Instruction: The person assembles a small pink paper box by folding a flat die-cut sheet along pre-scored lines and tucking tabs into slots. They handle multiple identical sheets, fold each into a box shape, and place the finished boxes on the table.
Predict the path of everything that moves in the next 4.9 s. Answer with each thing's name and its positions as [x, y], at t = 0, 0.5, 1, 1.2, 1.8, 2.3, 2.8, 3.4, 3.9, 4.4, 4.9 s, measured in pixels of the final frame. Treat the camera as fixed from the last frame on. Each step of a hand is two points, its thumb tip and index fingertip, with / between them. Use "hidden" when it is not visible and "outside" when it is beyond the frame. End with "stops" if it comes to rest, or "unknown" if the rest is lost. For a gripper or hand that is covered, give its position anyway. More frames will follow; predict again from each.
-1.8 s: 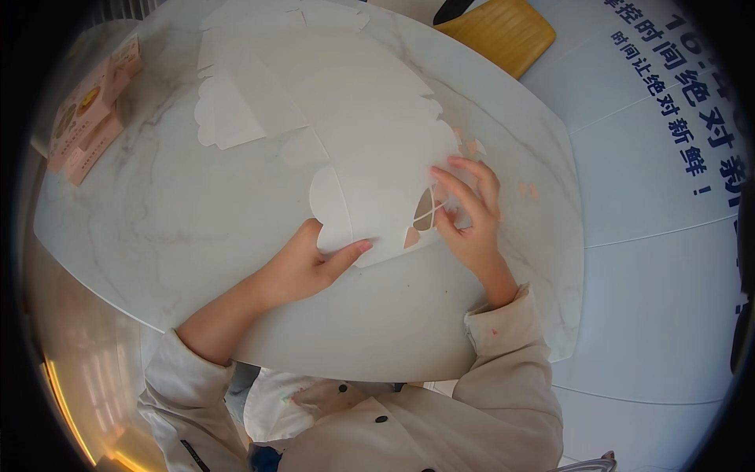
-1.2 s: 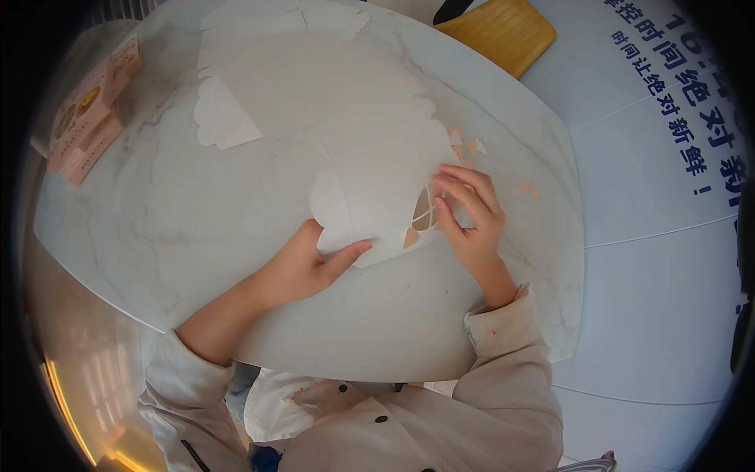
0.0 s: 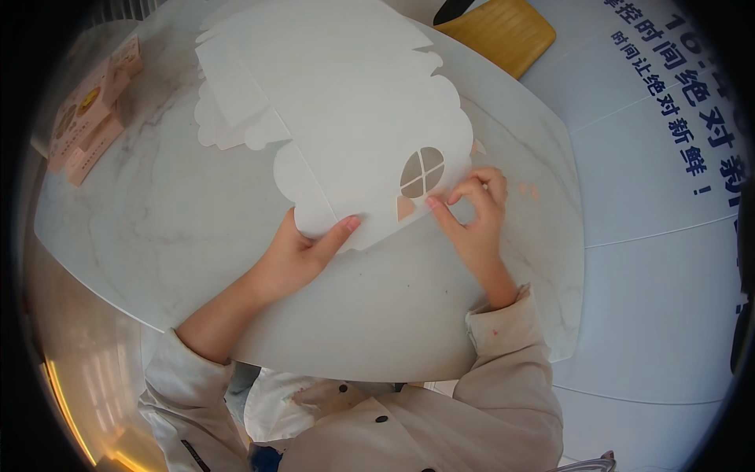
pink and white die-cut box sheet: [344, 109] [354, 114] [366, 115] [375, 115] [346, 109] [347, 107] [362, 108] [347, 104] [356, 107] [354, 104] [367, 111]
left hand: [355, 222]/[365, 204] [362, 234]/[370, 212] [364, 243]/[371, 224] [365, 243]/[373, 225] [357, 226]/[364, 206] [355, 229]/[363, 207] [358, 238]/[366, 215] [354, 230]/[362, 205] [356, 233]/[364, 204] [356, 230]/[364, 205] [361, 239]/[369, 212]
right hand: [421, 209]/[445, 198] [420, 215]/[422, 211] [413, 223]/[420, 222] [414, 222]/[424, 221] [461, 191]/[483, 175] [424, 208]/[446, 193] [447, 195]/[460, 187] [434, 203]/[457, 182] [423, 215]/[443, 191] [438, 200]/[445, 186] [445, 203]/[440, 198]

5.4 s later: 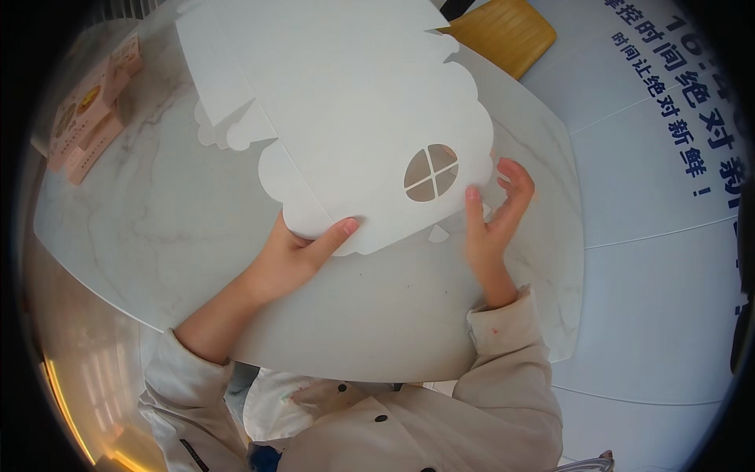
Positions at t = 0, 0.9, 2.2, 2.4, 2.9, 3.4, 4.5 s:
pink and white die-cut box sheet: [347, 99] [185, 262] [225, 272] [228, 265] [223, 253] [224, 250] [254, 277]
left hand: [351, 224]/[358, 199] [187, 337]/[176, 305] [228, 382]/[214, 366] [238, 382]/[224, 370] [197, 340]/[164, 320] [166, 263]/[136, 236] [197, 292]/[163, 268]
right hand: [471, 183]/[500, 162] [420, 195]/[423, 158] [276, 326]/[259, 324] [275, 327]/[274, 333] [238, 308]/[234, 277] [243, 314]/[226, 271] [221, 268]/[194, 234]

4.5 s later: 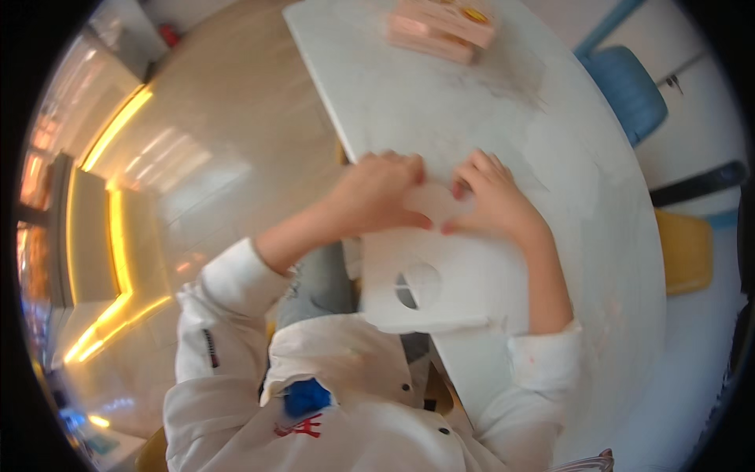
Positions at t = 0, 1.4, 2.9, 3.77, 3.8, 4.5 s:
pink and white die-cut box sheet: [472, 262] [493, 294] [486, 212] [488, 194] [488, 194] [486, 233]
left hand: [422, 224]/[416, 181] [385, 286]/[409, 255] [400, 294]/[394, 282] [410, 262]/[421, 224] [408, 262]/[418, 224] [386, 333]/[410, 293]
right hand: [451, 230]/[460, 191] [468, 268]/[454, 249] [457, 327]/[458, 317] [466, 294]/[496, 259] [466, 294]/[497, 259] [551, 254]/[582, 231]

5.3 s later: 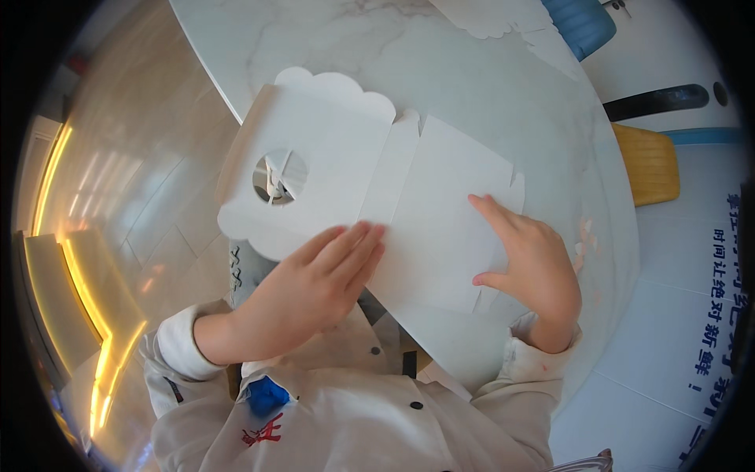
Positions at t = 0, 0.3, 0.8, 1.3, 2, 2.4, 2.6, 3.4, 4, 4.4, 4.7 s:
pink and white die-cut box sheet: [383, 192] [376, 207] [378, 206] [381, 202] [380, 198] [377, 197] [382, 197] [377, 181] [350, 178] [348, 159] [350, 150]
left hand: [343, 284]/[369, 248] [346, 290]/[348, 281] [378, 171]/[388, 126] [385, 155]/[400, 112] [387, 150]/[400, 121] [391, 152]/[396, 112] [398, 143]/[413, 113] [347, 298]/[378, 264] [374, 253]/[372, 244] [364, 228]/[354, 219] [361, 203]/[361, 180]
right hand: [482, 274]/[477, 199] [470, 263]/[472, 199] [452, 278]/[450, 204] [448, 273]/[451, 201] [447, 272]/[450, 200] [447, 275]/[450, 200] [446, 273]/[450, 200] [433, 273]/[450, 208] [427, 279]/[444, 273] [440, 246]/[460, 237] [434, 227]/[469, 220]

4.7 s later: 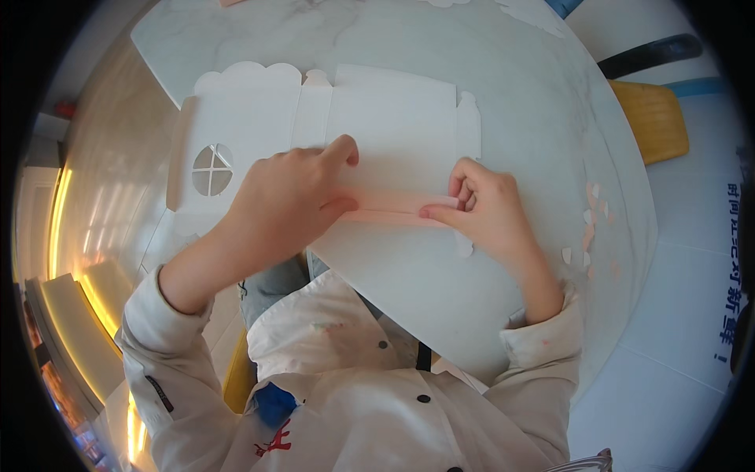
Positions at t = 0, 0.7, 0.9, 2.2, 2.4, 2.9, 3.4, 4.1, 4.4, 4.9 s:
pink and white die-cut box sheet: [324, 147] [341, 155] [352, 155] [380, 142] [366, 129] [373, 117] [364, 137] [394, 172] [384, 173] [384, 167]
left hand: [342, 199]/[339, 176] [353, 303]/[371, 237] [389, 306]/[395, 242] [326, 279]/[323, 270] [330, 242]/[317, 223] [316, 208]/[298, 166] [350, 307]/[342, 219] [340, 290]/[339, 271] [328, 263]/[322, 252] [311, 239]/[318, 200]
right hand: [426, 214]/[461, 201] [458, 190]/[463, 137] [444, 205]/[439, 149] [430, 287]/[436, 281] [412, 250]/[437, 243] [411, 228]/[447, 196] [408, 255]/[396, 203] [399, 283]/[393, 235] [408, 259]/[416, 248] [389, 224]/[411, 179]

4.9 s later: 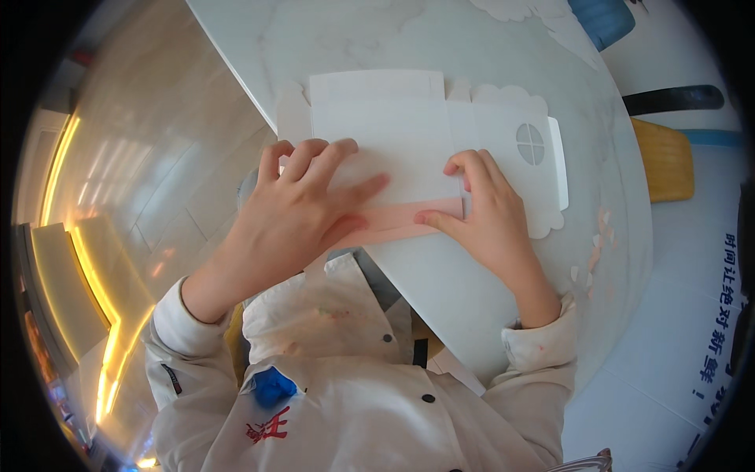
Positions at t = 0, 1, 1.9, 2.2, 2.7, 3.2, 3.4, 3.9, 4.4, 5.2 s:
pink and white die-cut box sheet: [431, 159] [429, 153] [445, 154] [455, 169] [456, 177] [457, 163] [459, 162] [463, 161] [468, 147] [467, 129]
left hand: [345, 219]/[363, 180] [281, 240]/[304, 218] [361, 235]/[337, 238] [367, 237]/[348, 234] [344, 223]/[331, 221] [348, 209]/[343, 204] [348, 215]/[347, 209] [349, 208]/[365, 198] [352, 191]/[370, 165] [306, 143]/[343, 98]
right hand: [421, 217]/[452, 176] [435, 208]/[445, 182] [404, 224]/[406, 222] [384, 225]/[391, 227] [384, 227]/[389, 225] [404, 214]/[406, 214] [403, 213]/[401, 214] [394, 200]/[397, 199] [401, 193]/[407, 185] [427, 207]/[429, 210]

